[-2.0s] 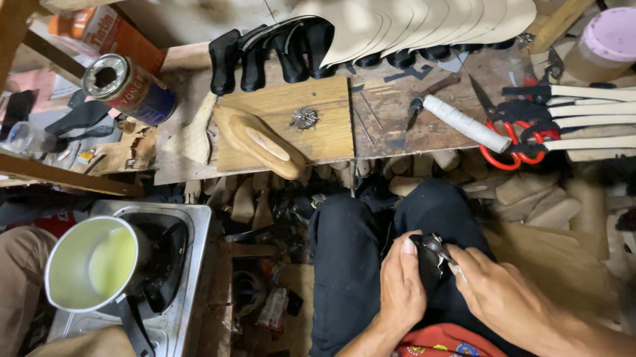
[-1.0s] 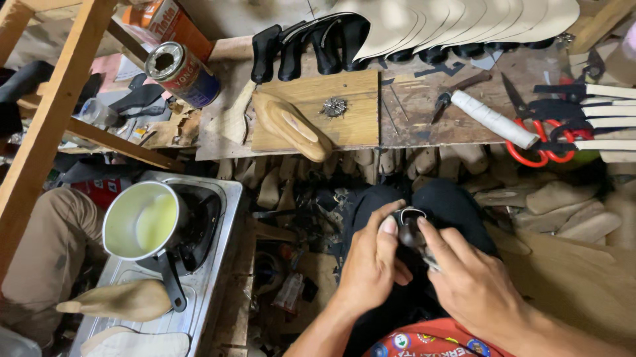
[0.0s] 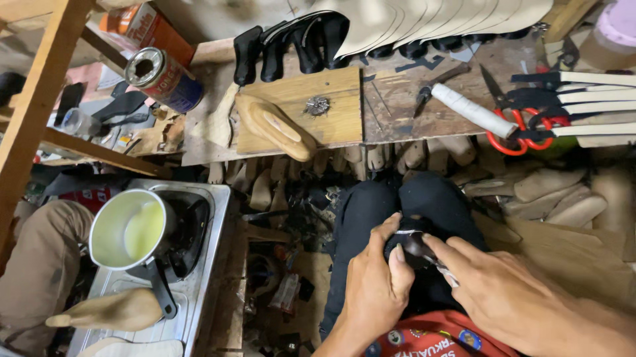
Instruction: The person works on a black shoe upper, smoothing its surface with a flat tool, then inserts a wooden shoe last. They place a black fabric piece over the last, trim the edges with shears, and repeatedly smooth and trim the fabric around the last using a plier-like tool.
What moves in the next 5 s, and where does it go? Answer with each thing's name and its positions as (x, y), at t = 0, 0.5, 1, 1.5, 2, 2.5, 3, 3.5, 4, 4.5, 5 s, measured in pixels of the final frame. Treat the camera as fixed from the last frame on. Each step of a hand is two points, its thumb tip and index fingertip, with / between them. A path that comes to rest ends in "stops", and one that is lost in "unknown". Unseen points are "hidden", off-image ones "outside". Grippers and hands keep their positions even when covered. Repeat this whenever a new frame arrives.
black shoe upper on wooden last: (407, 253) (408, 258) (411, 260) (409, 266) (408, 270) (405, 274) (406, 274) (401, 273) (388, 269) (367, 300) (403, 256)
pliers with white-wrapped handles: (439, 266) (434, 277) (435, 289) (431, 299) (424, 309) (423, 317) (423, 330) (421, 315) (432, 296) (467, 161) (482, 84)
left hand: (397, 245)/(392, 213) (402, 258)/(395, 226) (406, 271)/(398, 238) (404, 284)/(397, 254) (401, 293)/(397, 264) (397, 298)/(393, 279) (394, 300)/(389, 284) (390, 294)/(381, 268) (365, 269)/(363, 266) (357, 264)/(353, 272) (387, 201)/(392, 209)
right hand: (455, 287)/(431, 236) (448, 301)/(431, 248) (444, 308)/(429, 260) (441, 317)/(429, 274) (432, 326)/(422, 281) (427, 339)/(412, 306) (427, 350)/(412, 345) (422, 330)/(422, 323) (415, 298)/(415, 292) (464, 174)/(473, 167) (468, 110)/(480, 96)

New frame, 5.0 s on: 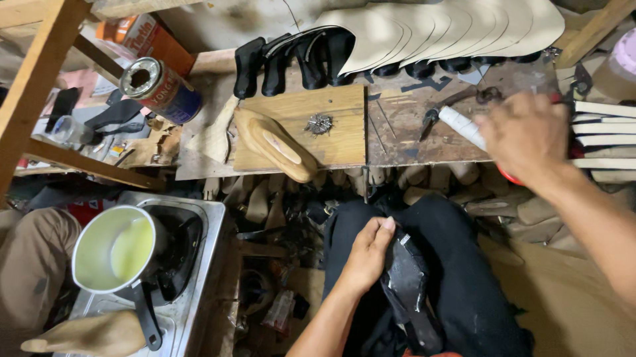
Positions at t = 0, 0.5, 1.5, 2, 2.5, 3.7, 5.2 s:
black shoe upper on wooden last: (409, 283) (415, 269) (414, 276) (417, 280) (416, 277) (412, 280) (379, 248)
pliers with white-wrapped handles: (494, 100) (506, 121) stops
hammer with white-wrapped handle: (467, 129) (590, 183) (484, 259) (508, 329) (449, 307) (453, 240) (465, 159)
left hand: (393, 222)/(397, 230) (395, 195)/(428, 214) (398, 200)/(431, 220) (398, 202)/(434, 224) (383, 201)/(430, 220) (384, 199)/(428, 217) (349, 236)/(400, 239)
right hand: (481, 127)/(493, 113) (545, 209)/(539, 199) (475, 282)/(481, 263) (475, 331)/(482, 308) (458, 329)/(457, 305) (450, 258)/(458, 242) (439, 311)/(450, 272)

